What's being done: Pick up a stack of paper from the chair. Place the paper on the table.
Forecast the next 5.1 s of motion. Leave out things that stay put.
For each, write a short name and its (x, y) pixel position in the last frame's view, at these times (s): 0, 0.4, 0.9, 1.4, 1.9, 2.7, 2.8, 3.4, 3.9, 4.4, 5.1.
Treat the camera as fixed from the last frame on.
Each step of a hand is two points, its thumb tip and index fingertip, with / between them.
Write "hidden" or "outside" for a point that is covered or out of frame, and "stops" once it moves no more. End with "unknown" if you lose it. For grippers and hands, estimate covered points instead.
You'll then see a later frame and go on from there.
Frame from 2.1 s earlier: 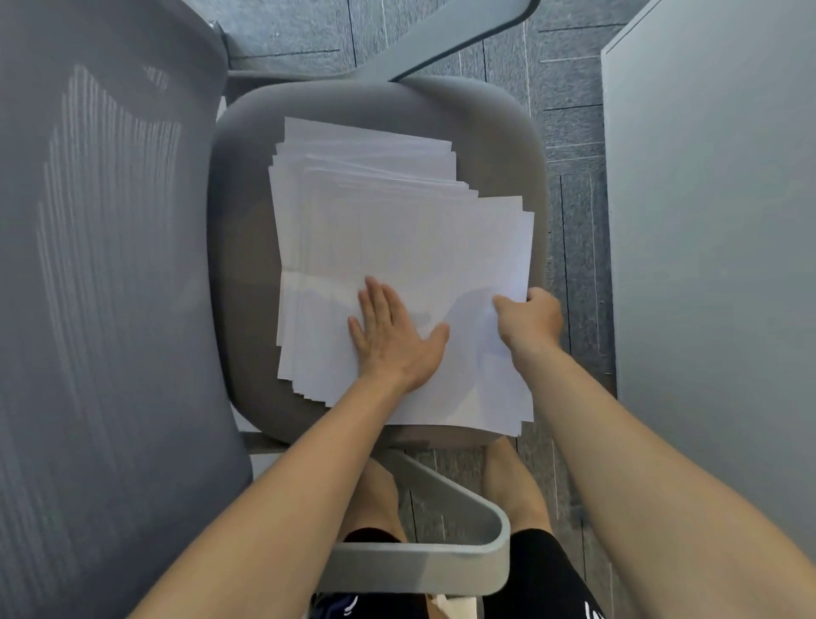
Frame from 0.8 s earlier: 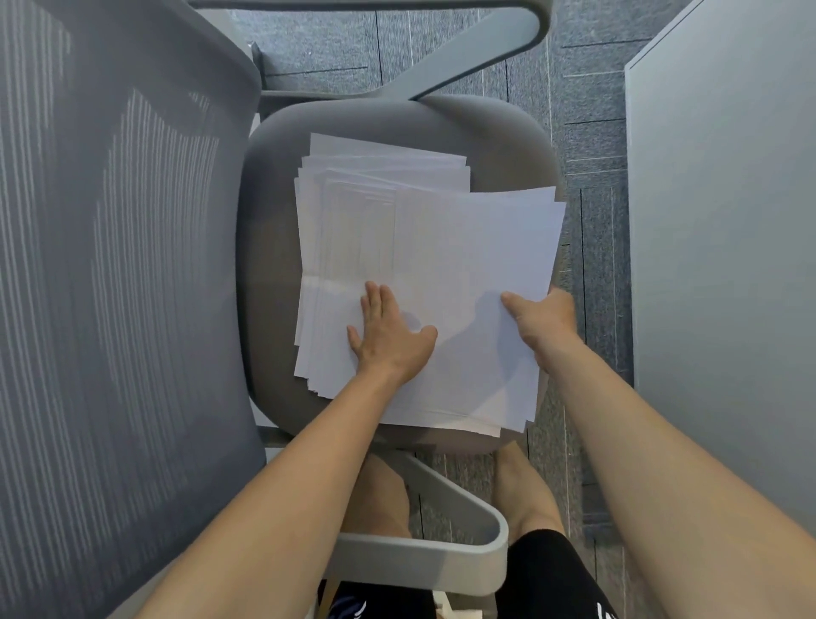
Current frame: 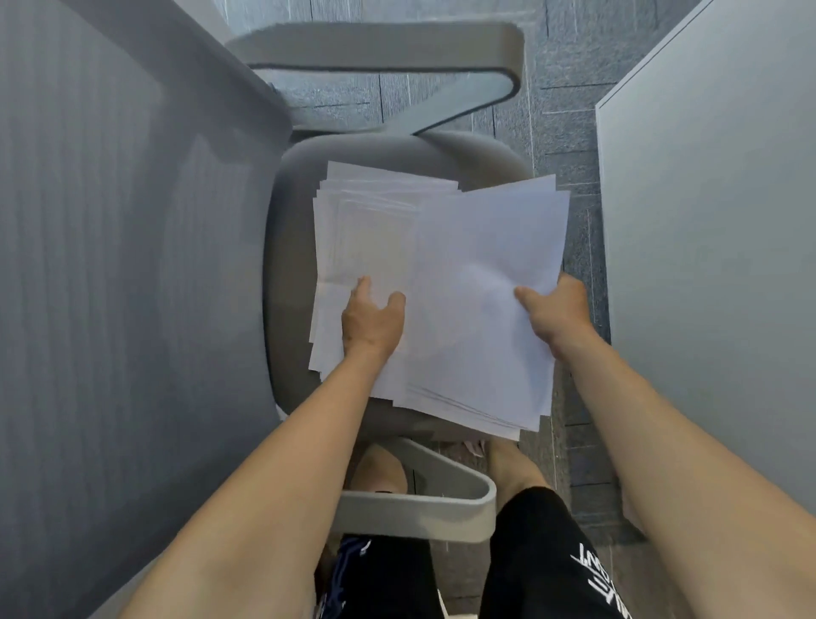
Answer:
stack of white paper: (482, 306) (650, 266) hidden hidden hidden hidden hidden hidden hidden hidden outside
left hand: (395, 291)/(363, 275) (456, 145)/(396, 172) unknown
right hand: (517, 288)/(525, 276) outside unknown

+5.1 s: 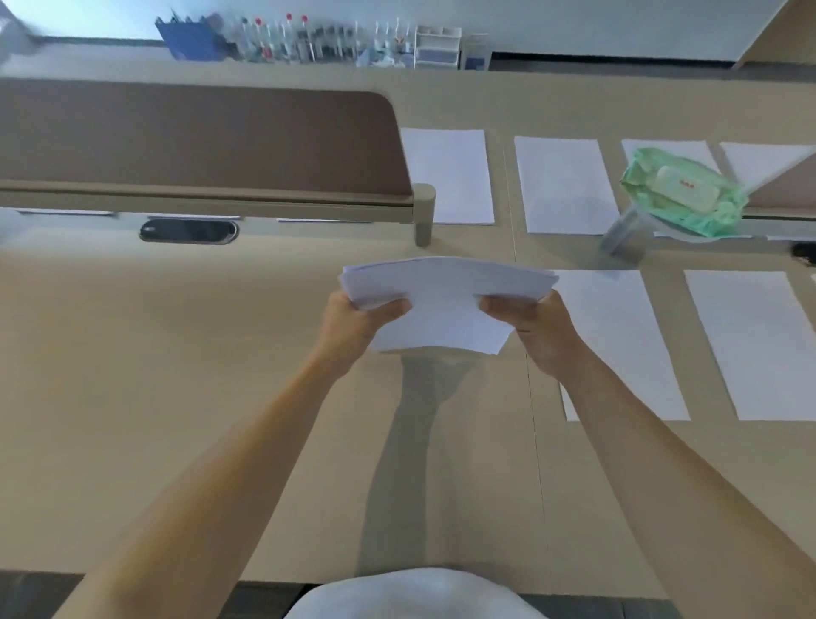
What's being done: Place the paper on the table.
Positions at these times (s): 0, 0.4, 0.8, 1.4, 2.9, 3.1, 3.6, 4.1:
stack of white paper: (445, 304) (443, 312) (440, 316) (433, 331) (460, 322) stops
left hand: (409, 305)/(398, 279) (411, 312)/(399, 291) (408, 316)/(399, 299) (399, 325)/(393, 306) (422, 299)/(422, 313) (422, 301)/(421, 317) (413, 314)/(412, 317) (412, 318)/(418, 325)
right hand: (481, 302)/(482, 282) (474, 313)/(472, 289) (471, 315)/(475, 297) (464, 337)/(472, 312) (507, 309)/(504, 317) (503, 317)/(510, 315) (502, 321)/(507, 325) (499, 324)/(499, 335)

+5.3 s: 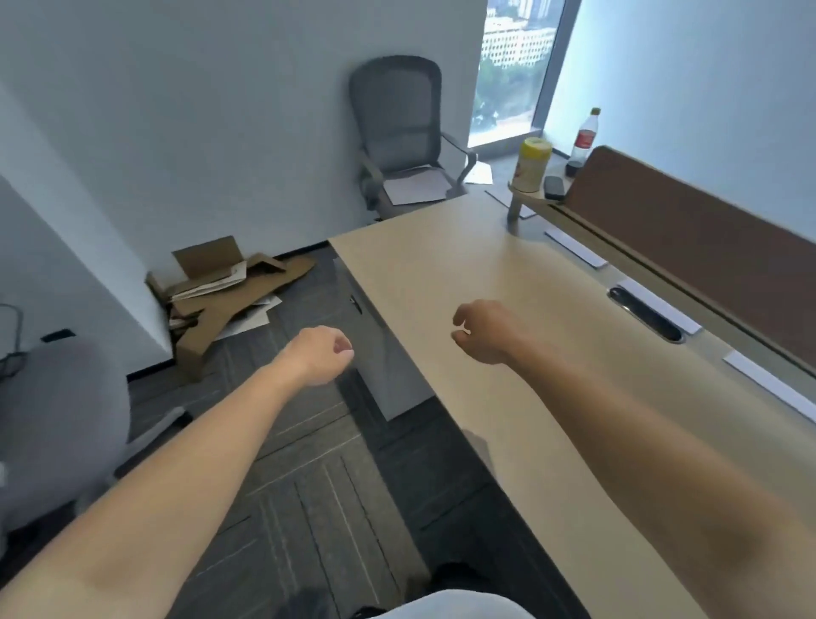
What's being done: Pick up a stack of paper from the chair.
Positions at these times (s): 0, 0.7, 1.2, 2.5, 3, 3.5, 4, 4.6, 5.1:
left hand: (351, 348)/(352, 347) (262, 226)/(261, 231) (249, 162)/(251, 168) (402, 132)/(407, 135) (411, 186)/(420, 178) (410, 194)/(416, 187) stops
right hand: (454, 328)/(455, 319) (334, 202)/(338, 200) (309, 155)/(315, 158) (427, 140)/(434, 146) (427, 192)/(434, 199) (430, 201)/(429, 202) stops

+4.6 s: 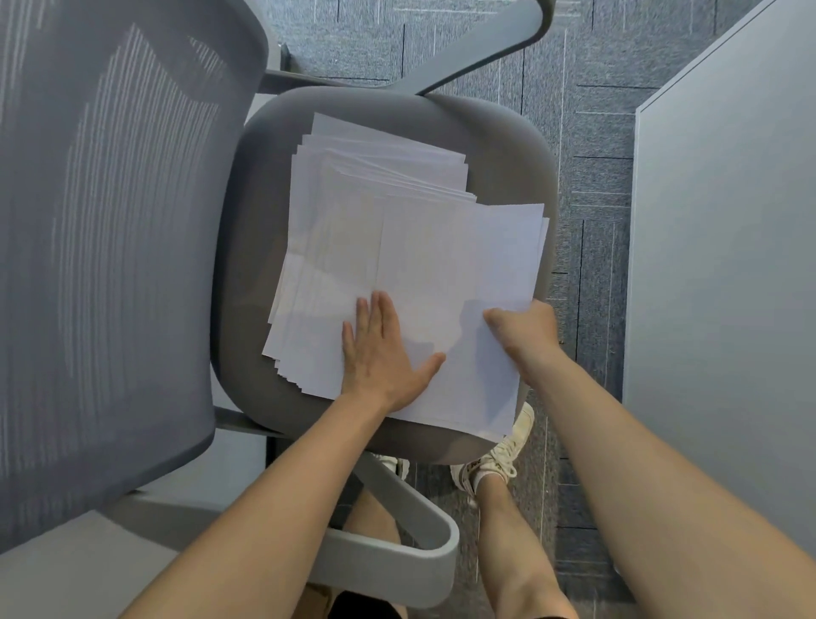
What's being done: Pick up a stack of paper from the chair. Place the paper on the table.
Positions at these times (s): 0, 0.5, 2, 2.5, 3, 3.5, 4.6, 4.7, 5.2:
left hand: (438, 348)/(373, 290) (415, 336)/(353, 289) unknown

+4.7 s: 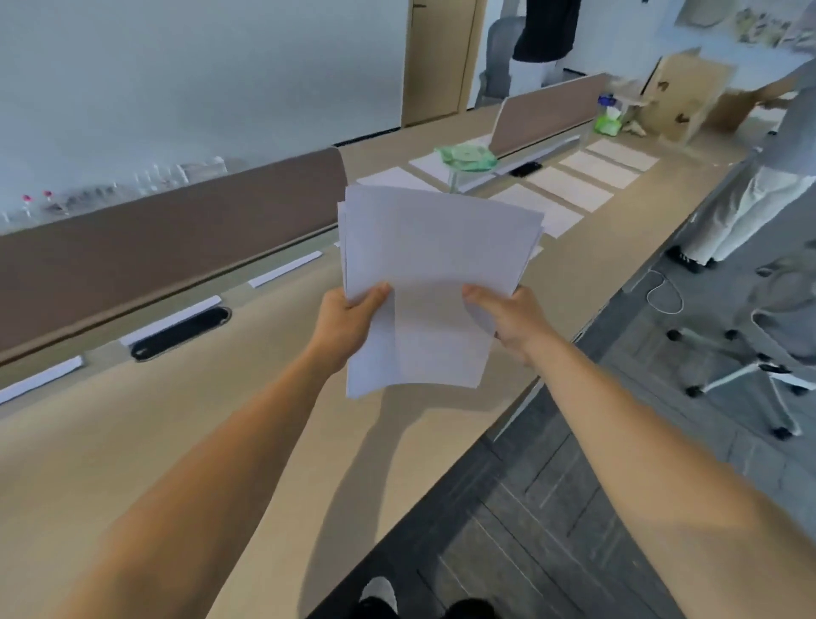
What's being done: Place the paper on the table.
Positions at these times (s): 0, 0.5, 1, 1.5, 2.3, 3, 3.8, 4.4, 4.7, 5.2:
stack of white paper: (428, 291) (354, 265) (348, 286) (353, 289) (348, 292) (343, 312) (344, 316) (346, 316) (331, 310) (331, 310)
left hand: (387, 286)/(390, 294) (337, 280)/(327, 273) (331, 295)/(317, 294) (340, 300)/(326, 291) (318, 278)/(310, 287) (309, 322)/(310, 323) (310, 333)/(313, 334) (304, 321)/(313, 329) (261, 327)/(268, 340) outside
right hand: (462, 291)/(465, 286) (375, 261)/(373, 257) (369, 273)/(358, 268) (372, 284)/(362, 275) (374, 260)/(374, 274) (357, 285)/(368, 296) (376, 297)/(376, 297) (377, 294)/(378, 298) (328, 275)/(344, 288) outside

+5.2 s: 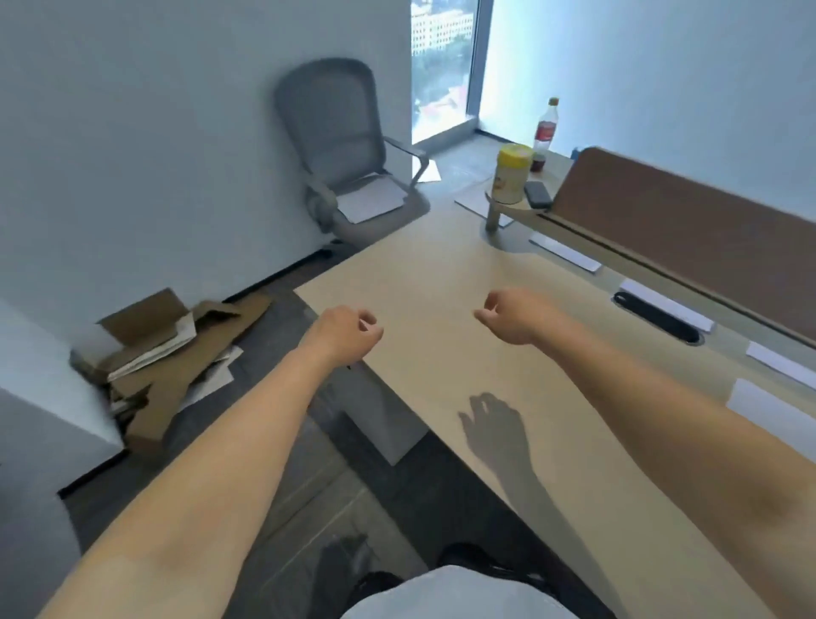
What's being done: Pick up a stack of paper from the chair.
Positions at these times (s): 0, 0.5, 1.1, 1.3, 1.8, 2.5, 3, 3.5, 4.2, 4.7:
stack of white paper: (372, 200) (372, 200) (372, 200) (372, 200) (372, 200) (372, 200) (372, 200) (376, 211) (384, 217) (382, 215)
left hand: (380, 325)/(376, 323) (169, 296)/(164, 294) (165, 201)/(167, 206) (185, 175)/(190, 178) (260, 145)/(265, 149) (337, 134)/(345, 132) (361, 182)/(369, 180) (368, 209)/(373, 205) stops
right hand: (475, 307)/(488, 310) (261, 261)/(279, 258) (265, 179)/(280, 181) (270, 160)/(289, 161) (318, 149)/(334, 153) (376, 132)/(384, 140) (381, 180)/(384, 189) (386, 214)/(387, 219) (393, 218)/(393, 219) (391, 216)/(393, 216)

